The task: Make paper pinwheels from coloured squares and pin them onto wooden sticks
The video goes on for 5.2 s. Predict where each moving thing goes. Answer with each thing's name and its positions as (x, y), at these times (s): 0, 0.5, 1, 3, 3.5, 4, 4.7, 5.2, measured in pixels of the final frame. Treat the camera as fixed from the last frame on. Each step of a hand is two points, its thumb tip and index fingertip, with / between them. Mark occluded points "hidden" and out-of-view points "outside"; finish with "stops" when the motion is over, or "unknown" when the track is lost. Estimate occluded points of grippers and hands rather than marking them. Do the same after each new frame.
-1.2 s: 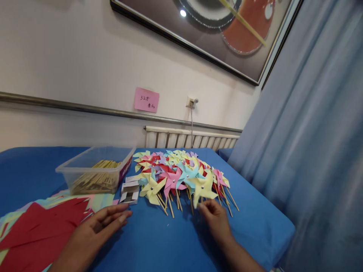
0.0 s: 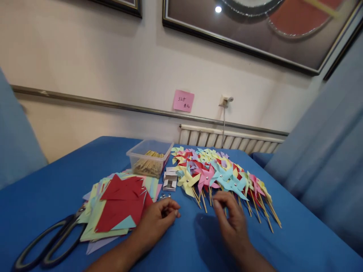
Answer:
red paper square with diagonal cuts: (123, 189) (123, 189) (135, 186) (164, 201) (172, 199) (173, 192) (167, 196) (165, 195)
left hand: (180, 210)/(181, 211) (149, 196)/(149, 180) (142, 188)/(141, 192) (165, 204)/(163, 201) (168, 195)/(165, 181) (164, 189)/(172, 194) (167, 192)/(168, 196) (166, 191)/(164, 191)
right hand: (217, 203)/(213, 201) (169, 207)/(171, 211) (164, 225)/(161, 227) (187, 189)/(180, 190) (182, 191)/(177, 197) (181, 193)/(177, 197) (177, 196)/(171, 201) (172, 207)/(174, 197)

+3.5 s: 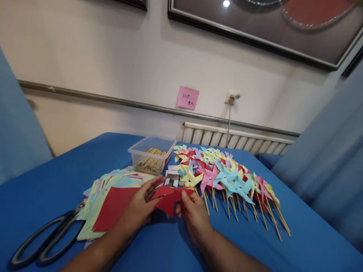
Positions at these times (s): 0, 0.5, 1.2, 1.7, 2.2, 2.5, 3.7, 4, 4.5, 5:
red paper square with diagonal cuts: (172, 199) (173, 191) (167, 195) (165, 194) (166, 195) (167, 195) (171, 195) (172, 194) (173, 193) (172, 196)
left hand: (168, 195)/(166, 179) (163, 188)/(172, 194) (167, 192)/(168, 196) (166, 190)/(164, 190) (166, 191)/(165, 191) (165, 191)/(164, 194) (164, 190)/(164, 197) (158, 185)/(161, 196) (158, 184)/(163, 195) (167, 192)/(163, 197)
right hand: (183, 191)/(177, 196) (181, 193)/(178, 196) (178, 196)/(172, 200) (172, 207)/(174, 196) (171, 206)/(174, 195) (169, 209)/(170, 206) (178, 198)/(181, 190) (181, 195)/(183, 188) (182, 196)/(184, 186) (185, 196)/(185, 183)

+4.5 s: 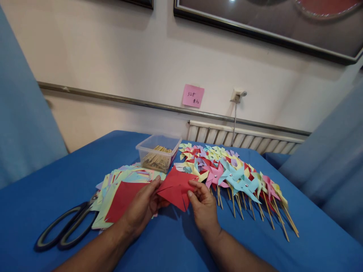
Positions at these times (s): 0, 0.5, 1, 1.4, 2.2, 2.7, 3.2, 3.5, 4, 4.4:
red paper square with diagonal cuts: (179, 188) (178, 191) (179, 191) (172, 191) (172, 191) (174, 194) (175, 194) (173, 196) (177, 211) (185, 190)
left hand: (165, 179)/(170, 190) (173, 187)/(170, 192) (174, 190)/(169, 193) (175, 189)/(175, 190) (170, 184)/(169, 187) (174, 189)/(173, 189) (179, 195)/(175, 190) (178, 196)/(175, 189) (181, 210)/(178, 199) (182, 198)/(184, 192)
right hand: (188, 192)/(189, 182) (191, 191)/(190, 179) (192, 190)/(192, 178) (186, 193)/(189, 181) (186, 199)/(178, 196) (182, 197)/(182, 203) (182, 199)/(184, 205) (187, 192)/(189, 190) (177, 210)/(179, 199) (188, 190)/(191, 182)

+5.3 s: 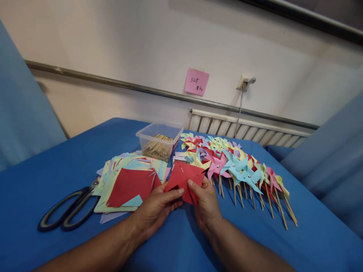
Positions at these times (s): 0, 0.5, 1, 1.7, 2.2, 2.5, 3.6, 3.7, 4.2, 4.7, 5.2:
red paper square with diagonal cuts: (185, 180) (170, 172) (174, 177) (178, 180) (177, 180) (177, 187) (183, 186) (181, 182) (174, 178) (179, 183) (179, 184)
left hand: (185, 190)/(185, 180) (170, 174)/(172, 175) (176, 180)/(178, 176) (182, 186)/(181, 181) (182, 187)/(181, 183) (180, 190)/(183, 184) (182, 186)/(185, 182) (179, 183)/(182, 180) (173, 180)/(172, 182) (179, 186)/(180, 183) (180, 186)/(180, 184)
right hand: (189, 181)/(192, 173) (186, 183)/(190, 177) (179, 192)/(179, 192) (181, 188)/(186, 193) (179, 189)/(184, 194) (190, 180)/(191, 175) (186, 182)/(187, 174) (189, 180)/(190, 173) (176, 197)/(174, 192) (181, 188)/(186, 193) (180, 190)/(185, 194)

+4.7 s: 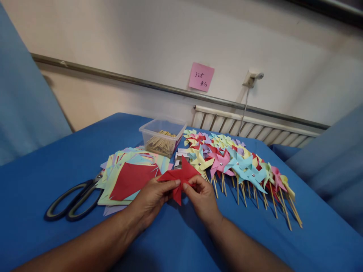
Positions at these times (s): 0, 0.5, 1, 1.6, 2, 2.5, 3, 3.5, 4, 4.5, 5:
red paper square with diagonal cuts: (181, 179) (180, 180) (180, 186) (186, 180) (181, 181) (180, 181) (170, 171) (177, 177) (178, 178) (177, 179) (181, 184)
left hand: (181, 181)/(182, 179) (182, 182)/(182, 180) (182, 187)/(184, 186) (187, 182)/(188, 179) (183, 179)/(183, 179) (182, 179)/(180, 180) (169, 172)/(166, 172) (178, 178)/(175, 182) (180, 180)/(179, 182) (179, 179)/(175, 184) (184, 184)/(181, 183)
right hand: (183, 184)/(187, 189) (182, 186)/(187, 190) (190, 180)/(192, 172) (187, 176)/(192, 173) (184, 178)/(188, 175) (188, 176)/(189, 173) (176, 195)/(177, 182) (181, 183)/(184, 190) (182, 182)/(185, 189) (183, 181)/(187, 180) (182, 182)/(187, 176)

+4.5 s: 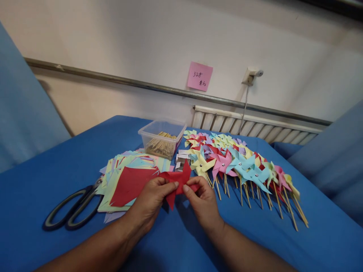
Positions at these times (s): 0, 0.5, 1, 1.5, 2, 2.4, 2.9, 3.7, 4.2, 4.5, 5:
red paper square with diagonal cuts: (179, 182) (184, 187) (169, 170) (169, 170) (172, 172) stops
left hand: (181, 183)/(177, 187) (187, 188)/(183, 186) (170, 170)/(165, 172) (171, 170)/(168, 172) (173, 172)/(169, 175) (172, 172)/(168, 174) (172, 172)/(168, 175) (173, 173)/(167, 176) (173, 173)/(168, 175) stops
right hand: (185, 185)/(189, 183) (184, 186)/(189, 179) (190, 180)/(189, 180) (184, 184)/(181, 180) (183, 182)/(183, 182) (182, 182)/(180, 180) (184, 181)/(182, 180) (187, 184)/(183, 183) (190, 187)/(189, 186) (187, 186)/(187, 186) (185, 185)/(185, 188)

